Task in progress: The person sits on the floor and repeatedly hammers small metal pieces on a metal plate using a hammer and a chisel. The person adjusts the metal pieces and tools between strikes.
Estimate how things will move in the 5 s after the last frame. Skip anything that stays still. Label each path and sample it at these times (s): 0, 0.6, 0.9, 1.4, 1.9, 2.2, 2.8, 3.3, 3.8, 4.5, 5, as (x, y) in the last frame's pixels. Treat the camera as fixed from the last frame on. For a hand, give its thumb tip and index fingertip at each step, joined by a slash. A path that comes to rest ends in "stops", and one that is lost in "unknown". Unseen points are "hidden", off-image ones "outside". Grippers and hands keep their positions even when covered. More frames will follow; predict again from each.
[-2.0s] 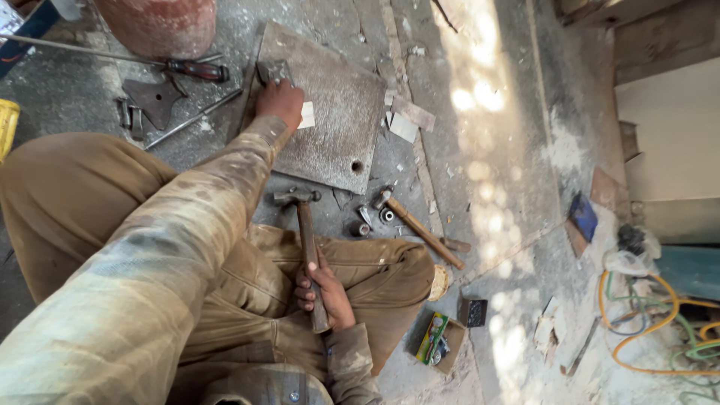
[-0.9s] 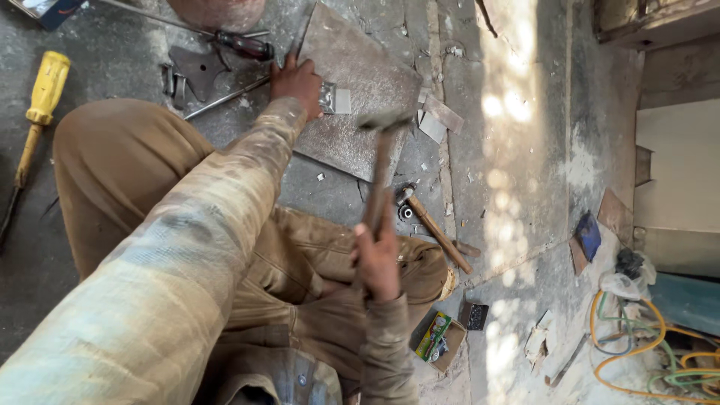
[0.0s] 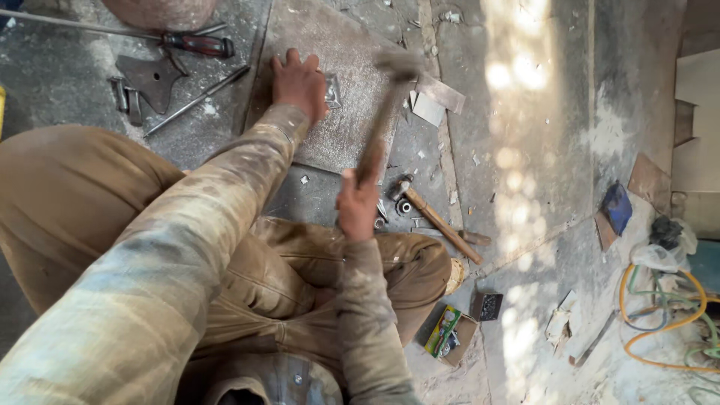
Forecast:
large ball-peen hammer with dark wooden handle: (378, 129) (308, 292) (315, 284) stops
heavy square metal plate with a corner hole: (332, 88) (332, 88) (332, 88) (332, 88) (332, 88) (332, 88) (336, 86) (330, 31) (310, 12) (308, 24) (316, 47)
small metal lock case: (328, 91) (335, 192) (323, 198) stops
long screwdriver with red and black handle: (163, 38) (163, 38) (163, 38) (178, 35) (139, 56) stops
small slim dark chisel: (212, 29) (212, 29) hidden hidden hidden hidden (202, 87) (211, 69) (219, 51) stops
left hand: (320, 108)/(312, 96) (321, 193)/(327, 170) (283, 122)/(253, 102) (250, 73)/(266, 40) (241, 52)/(240, 41) (215, 86)/(210, 64) (258, 133)/(279, 103) (229, 20)/outside (321, 116)/(277, 51) (277, 141)/(270, 64) (248, 95)/(254, 47)
right hand: (346, 171)/(383, 142) (313, 298)/(307, 274) (346, 271)/(343, 277) (379, 194)/(386, 173) (373, 193)/(377, 174) (379, 195)/(390, 178) (363, 182)/(387, 180) (314, 134)/(332, 148) (399, 21)/(414, 1) (384, 80)/(397, 87) (371, 164)/(387, 143)

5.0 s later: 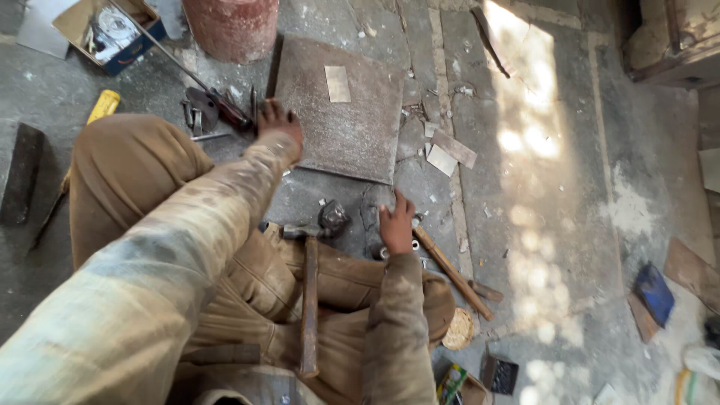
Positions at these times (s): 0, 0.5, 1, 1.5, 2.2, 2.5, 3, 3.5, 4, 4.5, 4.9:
small rectangular sheet-metal piece: (338, 84) (337, 79) (330, 117) (219, 116) (285, 270) (330, 229) (452, 229) (502, 289) (494, 252) (460, 220) (372, 206)
long thin steel rod punch: (212, 136) (212, 136) (212, 136) (212, 136) (212, 136) (212, 136) (155, 125) (344, 201) (399, 216) (263, 138) (262, 140)
round steel socket die: (414, 244) (414, 244) (414, 244) (414, 244) (414, 244) (414, 244) (414, 244) (414, 244) (369, 197) (320, 147) (317, 146)
left hand: (289, 142)/(299, 111) (345, 95)/(334, 52) (328, 114)/(328, 86) (156, 110)/(171, 92) (276, 262)/(288, 246) (312, 200)/(315, 196) (223, 114)/(218, 111) (385, 230)/(391, 226) (429, 245)/(428, 240) (312, 157)/(310, 136) (314, 154)/(314, 135)
right hand: (383, 208)/(399, 192) (362, 199)/(366, 182) (349, 224)/(346, 216) (318, 243)/(326, 213) (312, 250)/(308, 223) (330, 229)/(322, 226) (449, 226)/(451, 222) (501, 287)/(500, 283) (484, 254)/(489, 253) (450, 227)/(455, 225) (365, 218)/(368, 214)

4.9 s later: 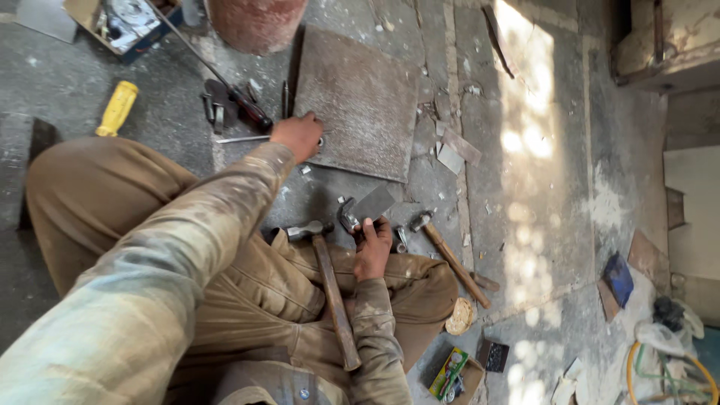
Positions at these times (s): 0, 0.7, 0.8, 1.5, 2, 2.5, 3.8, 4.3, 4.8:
large ball-peen hammer with dark wooden handle: (332, 290) (332, 290) (332, 290) (332, 290) (332, 290) (332, 290) (332, 290) (332, 290) (530, 187)
small rectangular sheet-metal piece: (372, 205) (375, 192) (375, 186) (373, 214) (354, 143) (373, 136) (328, 125) (328, 143) (328, 143)
long screwdriver with red and black handle: (232, 92) (232, 92) (232, 92) (264, 111) (75, 111) stops
long thin steel rod punch: (261, 137) outside (289, 6) (213, 62) outside (267, 129) (319, 82) (358, 100) (354, 116)
left hand: (315, 151)/(315, 130) outside outside (253, 111)/(253, 103) (280, 37)/(289, 31) (314, 149)/(325, 128) (326, 79)/(325, 72) (367, 128)/(362, 117) (363, 130)/(361, 127)
right hand: (368, 221)/(371, 216) (365, 217)/(368, 212) (363, 216)/(366, 212) (370, 220)/(375, 217) (360, 157)/(362, 150) (373, 162)/(374, 160) (338, 150)/(339, 147) (345, 249)/(350, 251) (455, 239)/(488, 211)

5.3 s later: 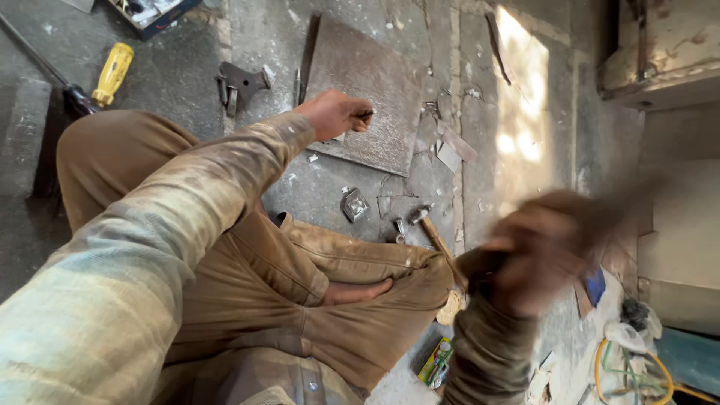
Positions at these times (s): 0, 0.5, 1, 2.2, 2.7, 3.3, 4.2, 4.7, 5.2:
large ball-peen hammer with dark wooden handle: (596, 214) (429, 190) (382, 215) (368, 116) (372, 130) (331, 271) stops
small rectangular sheet-metal piece: (336, 137) (348, 109) hidden (323, 85) (325, 87) (327, 105) (317, 123) (316, 123) hidden
long thin steel rod punch: (364, 114) (366, 75) (357, 35) hidden hidden (324, 64) (331, 81) (327, 89) (371, 102)
left hand: (368, 123)/(365, 124) (375, 78)/(371, 76) (370, 59)/(353, 53) (325, 100)/(299, 86) (327, 102)/(302, 88) (328, 85)/(323, 77) (343, 61)/(334, 53) (339, 76)/(330, 69) (371, 121)/(363, 113)
right hand: (488, 208)/(520, 185) (390, 212)/(415, 193) (342, 200)/(348, 199) (358, 146)/(381, 119) (360, 156)/(385, 132) (368, 191)/(367, 179) (332, 138)/(335, 138) (330, 136)/(334, 138) (326, 234)/(341, 219)

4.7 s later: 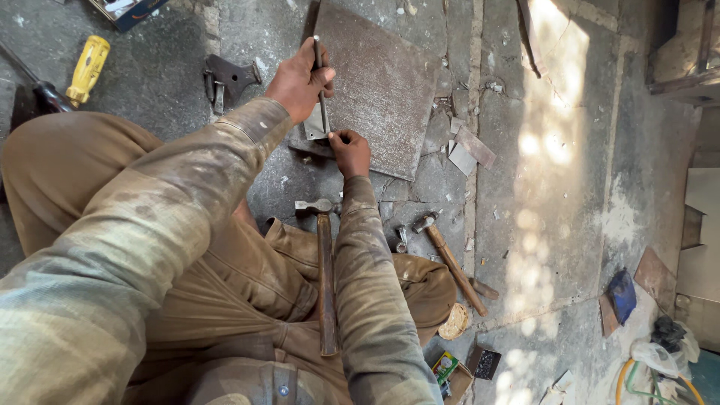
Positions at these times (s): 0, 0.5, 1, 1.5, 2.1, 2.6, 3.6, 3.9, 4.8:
large ball-peen hammer with dark wooden handle: (326, 276) (326, 276) (504, 202) (533, 189) (430, 217) (386, 210) (396, 88) (364, 121) (335, 295)
small rectangular sheet-metal piece: (315, 121) hidden hidden hidden (338, 105) (334, 99) (332, 96) (339, 100) (349, 111)
long thin steel rod punch: (322, 87) (366, 99) (367, 111) (360, 115) (360, 35) (351, 26) hidden hidden hidden
left hand: (334, 72)/(325, 66) (368, 120)/(360, 112) (371, 125)/(362, 117) (369, 129)/(357, 128) (382, 55)/(363, 46) (366, 45)/(349, 38) (334, 101)/(306, 83) (333, 100)/(306, 78) (294, 153)/(292, 149)
right hand: (330, 134)/(334, 137) (325, 236)/(341, 220) (460, 234)/(476, 220) (502, 204)/(496, 193) (385, 218)/(406, 205) (343, 203)/(351, 202) (377, 144)/(408, 116) (356, 153)/(374, 124) (334, 301)/(332, 283)

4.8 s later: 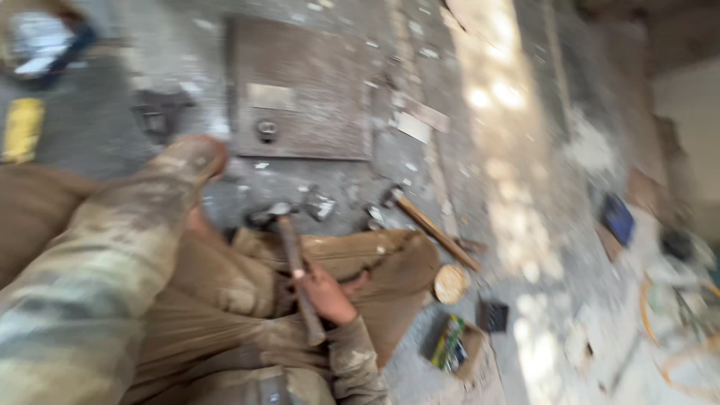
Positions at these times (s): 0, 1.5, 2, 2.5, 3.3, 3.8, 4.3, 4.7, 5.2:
large ball-peen hammer with dark wooden handle: (297, 268) (302, 291) (291, 264) (316, 221) (269, 101) (320, 162) (343, 87) (297, 127) (338, 184)
small rectangular sheet-metal piece: (271, 97) (271, 97) (271, 97) (271, 97) (271, 97) (271, 97) (271, 97) (271, 97) (241, 79)
short thick steel punch: hidden (345, 192) (214, 50) (227, 61) (232, 72) (231, 79) (238, 83) (230, 77) (270, 189)
left hand: (222, 153)/(221, 151) (334, 210)/(337, 206) (236, 72)/(235, 62) (241, 71)/(237, 63) (240, 82)/(239, 75) (243, 87)/(239, 84) (245, 93)/(243, 89) (242, 88)/(240, 88) (272, 105)/(280, 87)
right hand: (298, 273)/(296, 260) (331, 253)/(329, 241) (291, 277)/(296, 248) (313, 249)/(322, 221) (278, 143)/(295, 102) (314, 200)/(335, 164) (312, 158)/(351, 116) (291, 174)/(310, 147) (300, 201)/(306, 192)

